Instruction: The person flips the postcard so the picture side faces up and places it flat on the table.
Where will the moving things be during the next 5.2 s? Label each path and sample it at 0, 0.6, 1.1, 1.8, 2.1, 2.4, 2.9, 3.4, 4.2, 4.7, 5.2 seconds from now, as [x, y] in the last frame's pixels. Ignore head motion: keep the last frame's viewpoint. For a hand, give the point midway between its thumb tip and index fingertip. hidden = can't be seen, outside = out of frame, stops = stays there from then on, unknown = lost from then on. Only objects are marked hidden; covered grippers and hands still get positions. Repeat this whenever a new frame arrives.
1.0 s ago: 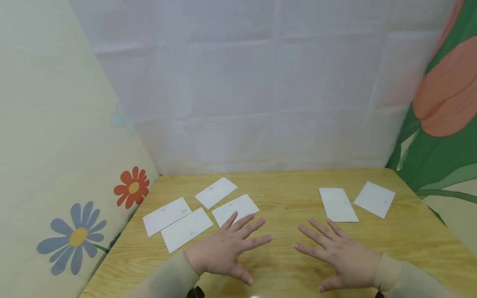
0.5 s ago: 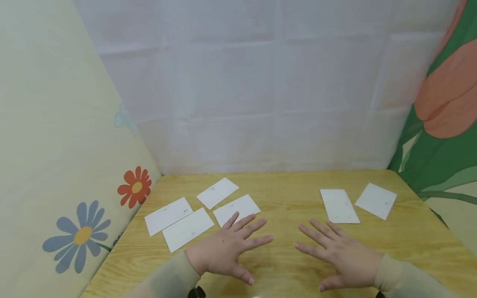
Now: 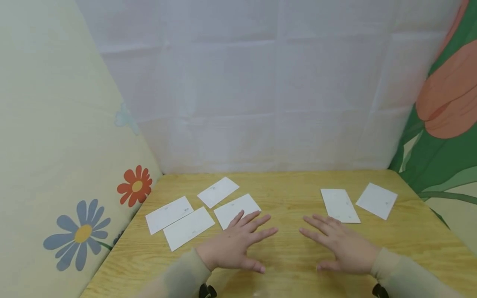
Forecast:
white postcard with blue-bordered front: [340, 205] [340, 205] [340, 205] [338, 205] [332, 206] [325, 209] [314, 215] [306, 222] [286, 238] [279, 245] [278, 246]
left hand: [256, 247] [266, 240] [270, 233] stops
right hand: [291, 246] [303, 222] [313, 218] [317, 216] [315, 218] [312, 221] [304, 226] [299, 234] [283, 247] [276, 252] [275, 251]

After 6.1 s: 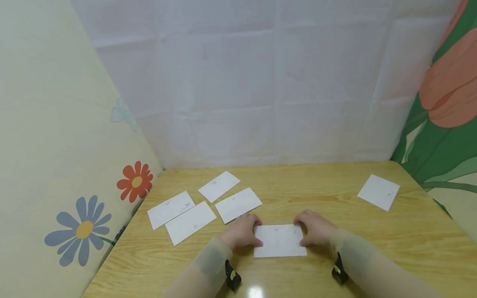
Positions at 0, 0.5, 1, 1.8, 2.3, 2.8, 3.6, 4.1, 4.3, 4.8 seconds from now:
white postcard with blue-bordered front: [279, 240] [281, 242] [281, 241] [282, 237] [282, 228] [281, 222] [282, 221] [283, 226] [283, 227] [282, 232]
left hand: [247, 233] [248, 234] [248, 234] [247, 224] [246, 217] [246, 215] [245, 220] [246, 227] [246, 230] [247, 239]
right hand: [280, 234] [281, 235] [280, 233] [285, 220] [285, 215] [286, 215] [288, 219] [290, 226] [289, 230] [290, 240]

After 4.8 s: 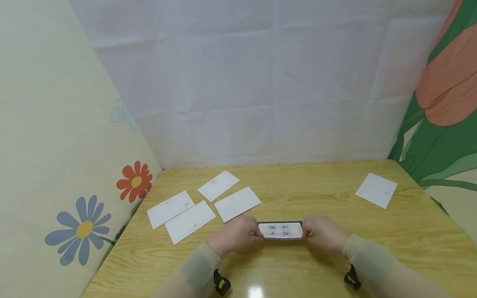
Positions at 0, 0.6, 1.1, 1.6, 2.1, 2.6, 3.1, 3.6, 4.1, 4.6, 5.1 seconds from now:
white postcard with blue-bordered front: [281, 230] [281, 236] [282, 237] [283, 238] [288, 236] [290, 234] [296, 221] [306, 203] [313, 190] [316, 185] [318, 181]
left hand: [246, 237] [247, 248] [247, 249] [247, 244] [255, 236] [256, 231] [245, 221] [238, 216] [236, 214] stops
right hand: [288, 238] [289, 248] [288, 251] [283, 253] [283, 260] [281, 261] [286, 247] [292, 224] [294, 209] [296, 202] [297, 197]

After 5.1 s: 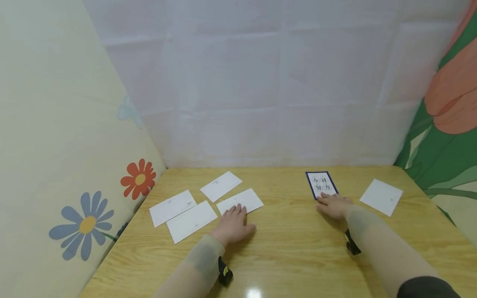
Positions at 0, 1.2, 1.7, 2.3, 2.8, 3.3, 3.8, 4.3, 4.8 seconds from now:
postcard with navy front and white back: [240, 205] [266, 222] [274, 236] [278, 245] stops
left hand: [235, 215] [256, 241] [261, 261] [265, 266] [254, 240] [247, 233] stops

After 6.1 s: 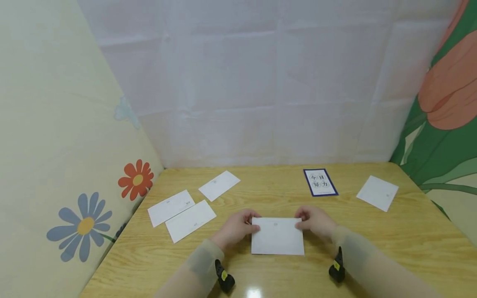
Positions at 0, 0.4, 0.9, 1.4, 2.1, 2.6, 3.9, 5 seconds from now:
postcard with navy front and white back: [277, 236] [278, 229] [279, 224] [279, 222] [279, 220] [281, 229] [280, 238] [282, 236]
left hand: [245, 222] [245, 215] [246, 210] [246, 211] [244, 218] [243, 231] [247, 250] [254, 230]
right hand: [279, 220] [280, 213] [282, 209] [283, 208] [285, 218] [286, 232] [286, 252] [275, 260]

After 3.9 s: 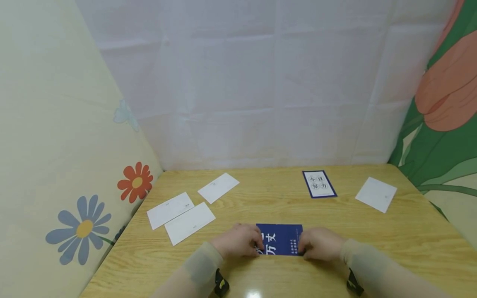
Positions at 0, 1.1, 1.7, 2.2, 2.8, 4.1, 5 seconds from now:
postcard with navy front and white back: [279, 239] [281, 238] [280, 229] [280, 210] [280, 194] [282, 187] [282, 187]
white postcard: [189, 223] [189, 223] [189, 223] [189, 223] [190, 223] [240, 237] [283, 255]
left hand: [246, 252] [253, 232] [250, 224] [221, 222] [196, 228] [230, 253] [272, 272]
right hand: [285, 253] [275, 262] [265, 254] [265, 231] [264, 211] [265, 203] [265, 201]

